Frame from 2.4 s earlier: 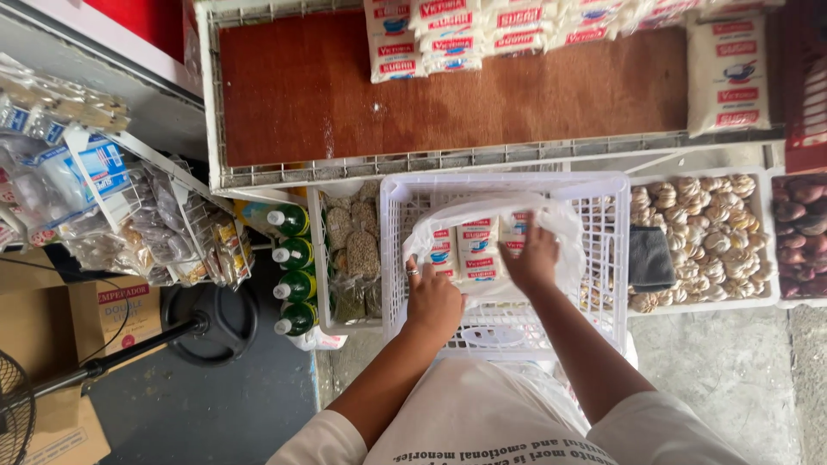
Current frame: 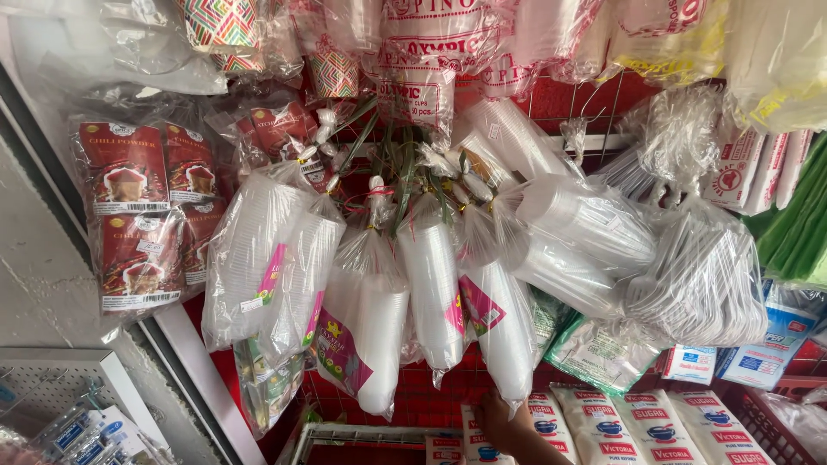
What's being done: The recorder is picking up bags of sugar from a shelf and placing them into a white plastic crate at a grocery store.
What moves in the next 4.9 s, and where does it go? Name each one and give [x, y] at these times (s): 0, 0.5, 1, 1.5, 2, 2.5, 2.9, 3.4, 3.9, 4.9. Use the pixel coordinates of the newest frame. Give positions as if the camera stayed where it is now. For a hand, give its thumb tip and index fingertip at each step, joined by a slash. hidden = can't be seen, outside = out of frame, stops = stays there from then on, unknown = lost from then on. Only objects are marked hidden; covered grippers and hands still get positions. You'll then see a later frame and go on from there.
small Victoria sugar bag: [486, 443] outside outside outside outside outside outside outside outside outside
right hand: [476, 408]/[485, 402] [474, 442]/[484, 441] outside outside outside outside outside outside outside outside

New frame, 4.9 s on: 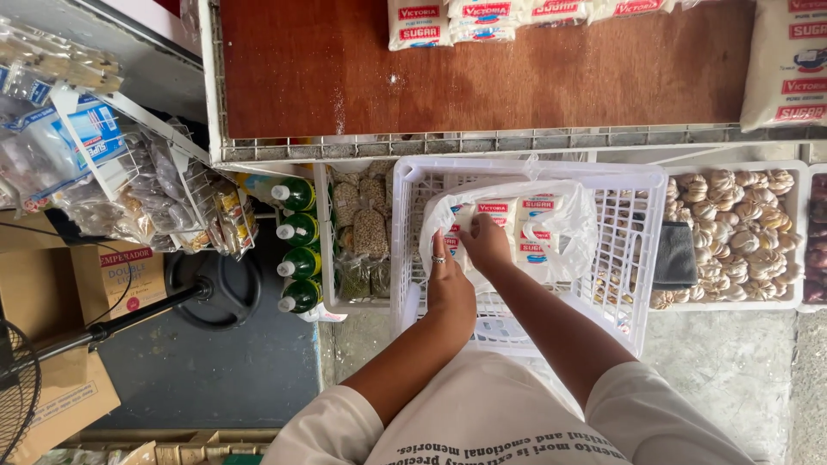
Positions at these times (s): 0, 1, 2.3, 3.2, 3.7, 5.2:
small Victoria sugar bag: outside outside [489, 62] [494, 204] [495, 211] [491, 228]
left hand: [453, 296]/[446, 276] [445, 104]/[476, 103] [463, 76]/[475, 74] [482, 212]/[490, 203] [478, 237]/[484, 201] [492, 256]/[479, 233]
right hand: [459, 234]/[469, 226] [534, 62]/[542, 19] [464, 39]/outside [487, 172]/[500, 144] [520, 181]/[532, 134] [515, 208]/[494, 206]

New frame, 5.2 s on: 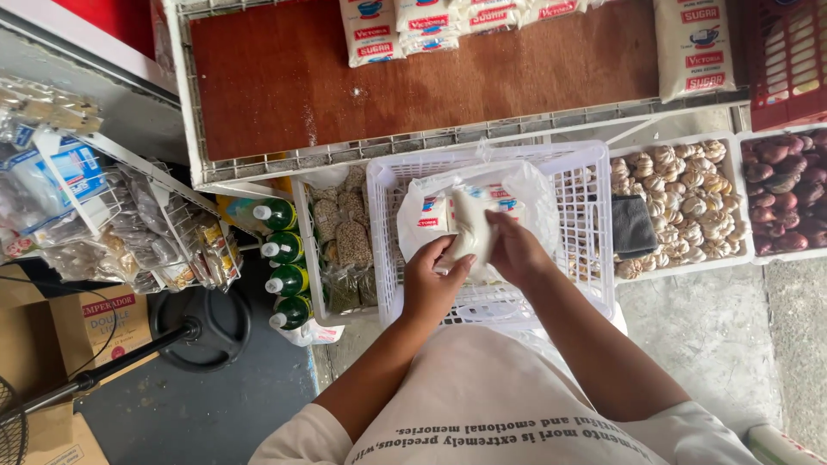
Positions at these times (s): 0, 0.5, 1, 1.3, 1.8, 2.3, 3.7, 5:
small Victoria sugar bag: [469, 232] [488, 242] [501, 225] [489, 228] [505, 221] [509, 226] hidden hidden
small Victoria sugar bag: [371, 28] [371, 28] [371, 28] [371, 28] [371, 28] [371, 28] [377, 65] [403, 169]
white plastic bag: [478, 220] [478, 220] [479, 233] [487, 235] [486, 225] [490, 238] hidden hidden
left hand: [473, 259]/[458, 238] [508, 275]/[503, 238] [440, 310]/[446, 306] [457, 314]/[466, 316] [458, 280]/[465, 259] [455, 280]/[461, 229] unknown
right hand: [490, 211]/[470, 212] [491, 221]/[484, 228] [500, 206]/[498, 202] [492, 204]/[491, 201] [503, 207]/[500, 201] [508, 228]/[520, 208] [399, 70]/[370, 7] [396, 146]/[402, 123]

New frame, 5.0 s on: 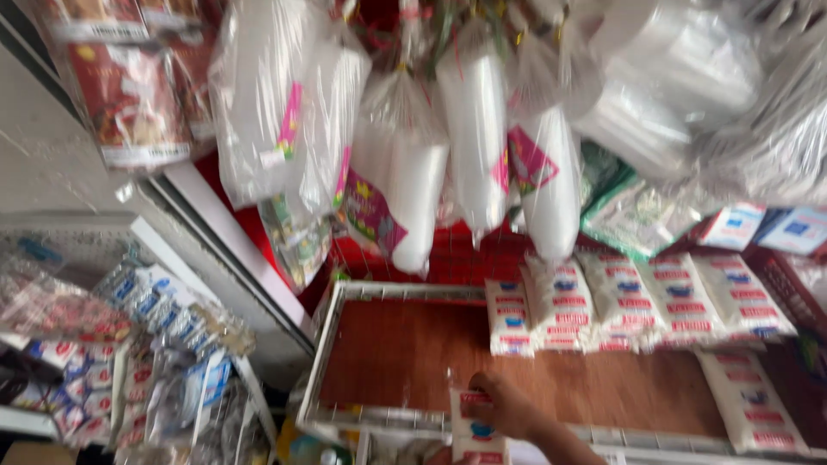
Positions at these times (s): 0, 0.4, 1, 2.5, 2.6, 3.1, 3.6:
small Victoria sugar bag: [478, 429] [517, 457] [506, 462] outside [569, 460] outside outside
right hand: [468, 410]/[473, 392] [526, 409]/[512, 425] [532, 435]/[530, 440] outside outside outside outside

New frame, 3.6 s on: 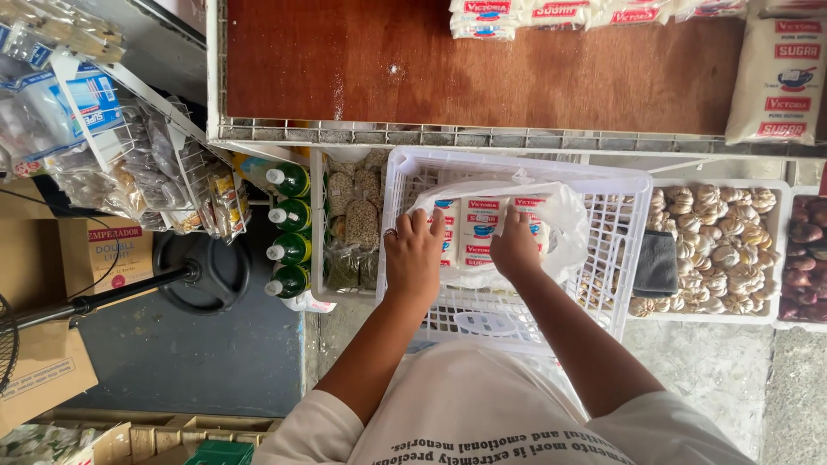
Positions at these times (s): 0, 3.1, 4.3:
small Victoria sugar bag: [483, 12] [431, 148] [473, 187]
white plastic bag: [498, 234] hidden [481, 216]
left hand: [423, 246]/[431, 215] [444, 160]/[450, 154] [489, 246]/[472, 192]
right hand: [495, 234]/[511, 206] [453, 101]/[454, 66] [508, 172]/[486, 176]

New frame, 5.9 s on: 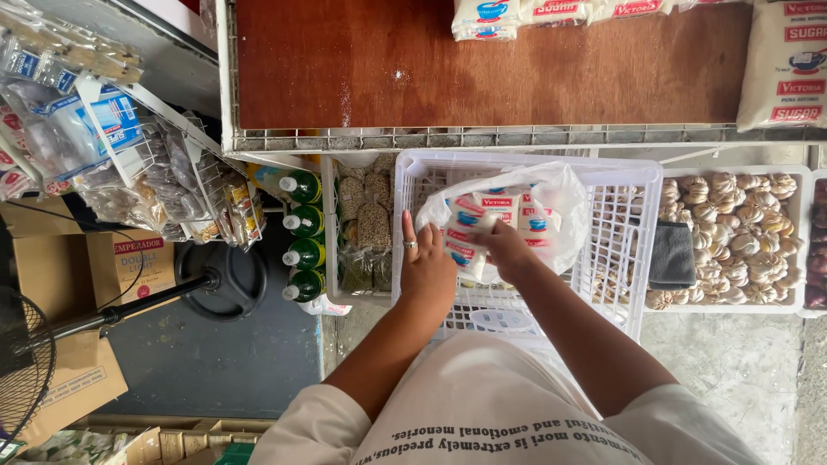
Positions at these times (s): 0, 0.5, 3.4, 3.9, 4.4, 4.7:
small Victoria sugar bag: [468, 235] [460, 222] hidden [450, 244] hidden hidden
small Victoria sugar bag: [486, 15] [486, 15] [420, 159] [428, 190] [412, 190] [437, 197]
white plastic bag: [504, 225] [500, 224] hidden [473, 262] stops
right hand: [469, 232]/[469, 225] [457, 230]/[490, 190] [457, 124]/[445, 94] [490, 139]/[479, 141] [497, 153]/[486, 154] [495, 164]/[476, 162]

